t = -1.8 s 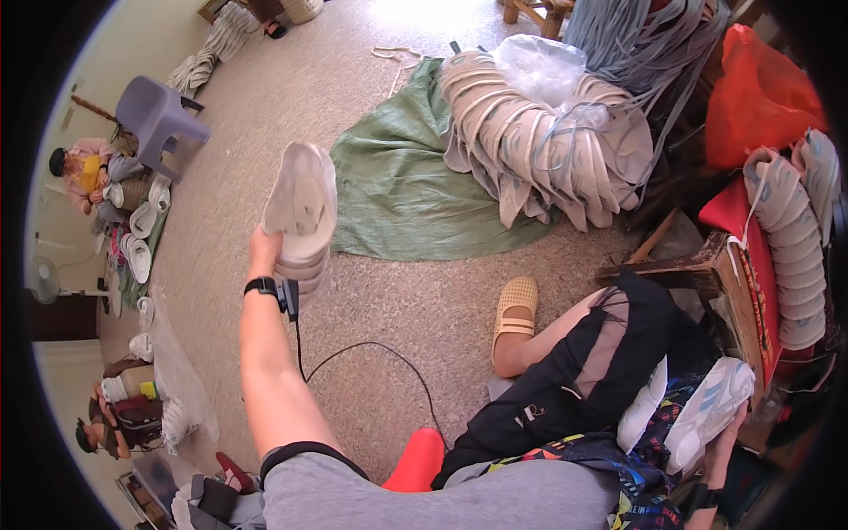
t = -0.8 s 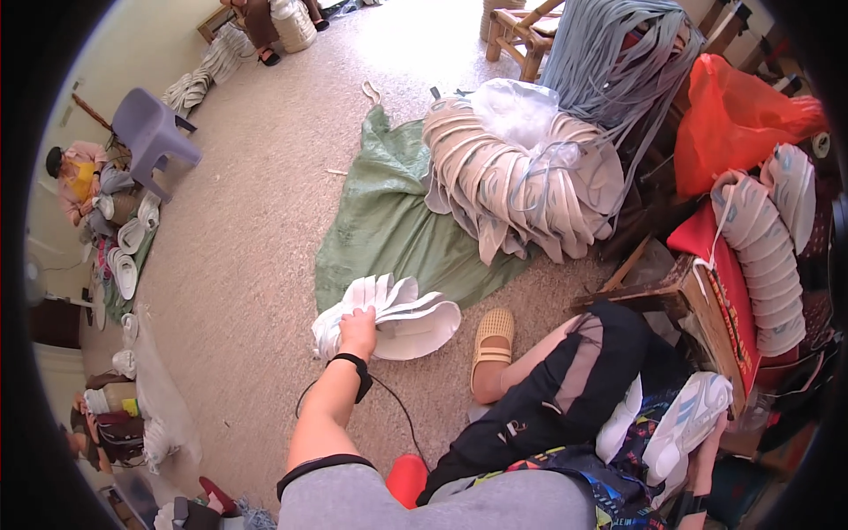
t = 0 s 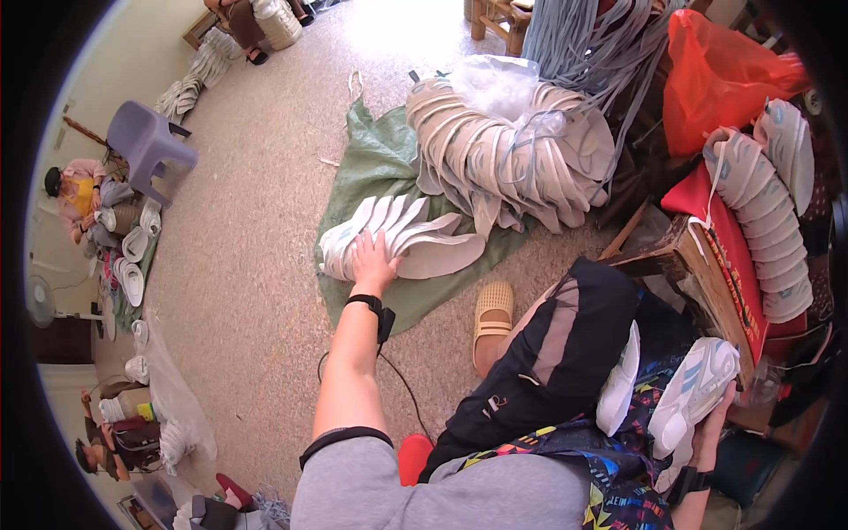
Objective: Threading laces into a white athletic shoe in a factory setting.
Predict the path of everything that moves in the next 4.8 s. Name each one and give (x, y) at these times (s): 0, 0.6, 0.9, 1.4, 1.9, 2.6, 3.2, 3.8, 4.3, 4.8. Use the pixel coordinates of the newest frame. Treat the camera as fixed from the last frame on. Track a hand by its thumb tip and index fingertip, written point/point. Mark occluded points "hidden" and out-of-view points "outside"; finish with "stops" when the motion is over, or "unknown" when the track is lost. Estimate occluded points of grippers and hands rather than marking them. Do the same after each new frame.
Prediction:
stack of white shoe uppers: (395, 238) (440, 256) stops
white athletic shoe upper: (694, 394) (676, 391) (678, 388) (696, 399) (698, 400) (699, 408) (705, 403) (705, 403) (698, 396) (687, 393)
blue-gray shoelace: hidden hidden hidden hidden hidden hidden (644, 439) (665, 434) (653, 409) (658, 400)
left hand: (391, 259)/(377, 231) (617, 343)/(639, 327) (688, 375)/(712, 358) (680, 365)/(708, 336) (669, 374)/(709, 336) (673, 399)/(707, 357) (688, 378)/(711, 363) (669, 435)/(666, 437) (672, 428)/(659, 429) (671, 406)/(667, 401)
right hand: (736, 384)/(718, 369) (719, 371)/(701, 357) (710, 374)/(701, 370) (690, 399)/(679, 389) (624, 436)/(622, 440) (626, 438)/(623, 442) (669, 441)/(665, 439) (706, 457)/(713, 448) (682, 439)/(680, 432) (684, 421)/(687, 419)

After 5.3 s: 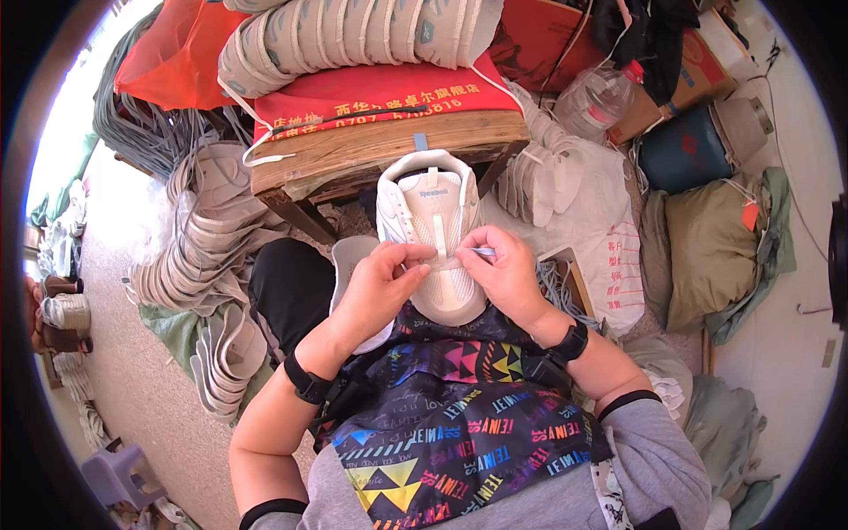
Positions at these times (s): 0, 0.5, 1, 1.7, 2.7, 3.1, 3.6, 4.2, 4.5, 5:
blue-gray shoelace: (450, 257) (440, 255) (404, 263) (410, 255) (423, 256) (436, 256) (420, 263) (432, 258) stops
left hand: (422, 270)/(430, 253) (429, 263)/(429, 247) (388, 279)/(390, 269) (202, 215)/(208, 208) (208, 262)/(211, 247) (411, 259)/(407, 266) (410, 261)/(401, 276) (405, 266)/(417, 243) (408, 273)/(418, 250) (407, 268)/(409, 251)
right hand: (460, 256)/(465, 250) (455, 256)/(465, 250) (446, 263)/(452, 252) (574, 267)/(570, 270) (606, 251)/(601, 249) (468, 254)/(468, 256) (460, 261)/(461, 247) (465, 248)/(453, 234) (474, 253)/(452, 232) (469, 258)/(455, 233)

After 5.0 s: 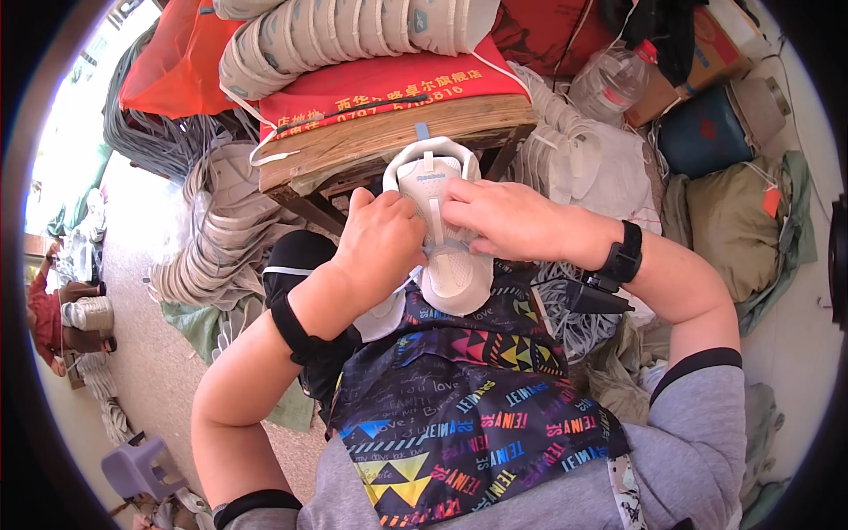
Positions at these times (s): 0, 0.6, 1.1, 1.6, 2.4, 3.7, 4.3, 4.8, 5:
blue-gray shoelace: (444, 246) (438, 248) (447, 244) (450, 243) (438, 245) (533, 204) (416, 180) (426, 218) (427, 220)
left hand: (415, 259)/(415, 242) (434, 208)/(428, 214) (444, 213)/(443, 214) (434, 214)/(437, 212) (396, 190)/(405, 181) (482, 252)/(496, 279) outside/(359, 24) (414, 263)/(401, 266) (405, 247)/(407, 255)
right hand: (477, 247)/(460, 222) (478, 251)/(468, 224) (468, 233)/(474, 225) (463, 177)/(458, 190) (448, 216)/(447, 210) unknown

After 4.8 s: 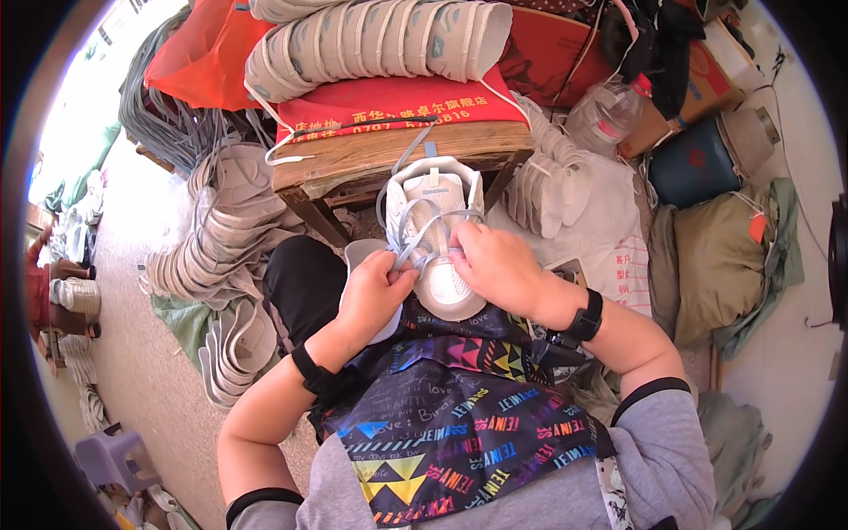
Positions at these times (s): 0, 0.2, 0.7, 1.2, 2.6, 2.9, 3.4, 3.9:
blue-gray shoelace: (427, 232) (428, 234) (427, 237) (416, 179) (408, 174) (436, 235) (438, 252) (437, 246)
left hand: (414, 272)/(401, 274) (408, 256)/(409, 263) (352, 158)/(367, 189) outside outside (197, 177)/(206, 166) (133, 309)/(132, 309) (241, 226)/(255, 221)
right hand: (456, 254)/(461, 243) (474, 265)/(474, 259) (470, 332)/(460, 316) (444, 275)/(439, 245) (434, 259)/(436, 249) (573, 103)/(572, 125) (674, 170)/(673, 166) (629, 217)/(619, 217)

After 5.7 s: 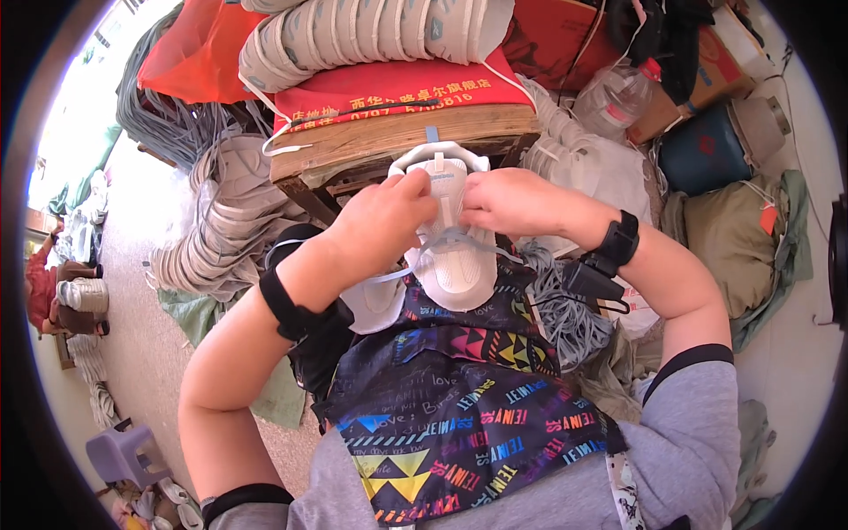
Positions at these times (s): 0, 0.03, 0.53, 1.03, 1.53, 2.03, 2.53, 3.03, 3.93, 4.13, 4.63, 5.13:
blue-gray shoelace: (447, 240) (446, 240) (449, 230) (438, 226) (437, 233) (542, 139) (431, 191) (429, 154) (402, 156) (413, 158) (454, 217) (448, 227)
left hand: (416, 235)/(426, 212) (414, 240)/(425, 218) (420, 221)/(416, 221) (436, 166)/(435, 164) (438, 166)/(454, 147) (459, 218)/(486, 214) outside/(324, 17) unknown
right hand: (472, 229)/(476, 221) (469, 228)/(476, 223) (461, 207)/(469, 213) (470, 151)/(464, 172) (443, 143)/(446, 166) unknown

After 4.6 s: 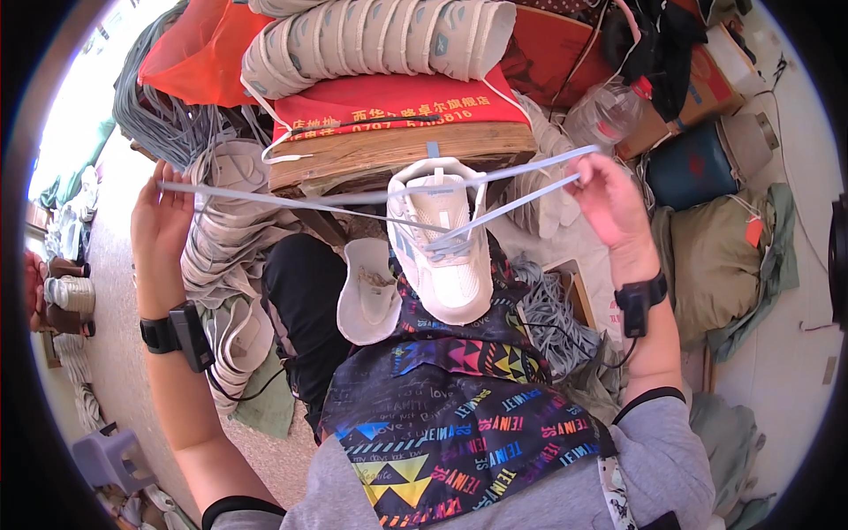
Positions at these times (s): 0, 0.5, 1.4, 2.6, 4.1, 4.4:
blue-gray shoelace: (447, 232) (440, 241) (442, 248) (444, 249) stops
left hand: (153, 179)/(162, 162) (144, 267)/(147, 265) (407, 256)/(401, 269) (405, 252)/(407, 231) (449, 235)/(456, 233) (443, 230)/(445, 229)
right hand: (593, 149)/(589, 168) (706, 201)/(699, 199) (570, 269)/(557, 265) (519, 228)/(515, 224) (474, 239)/(481, 237) (478, 239)/(474, 209)

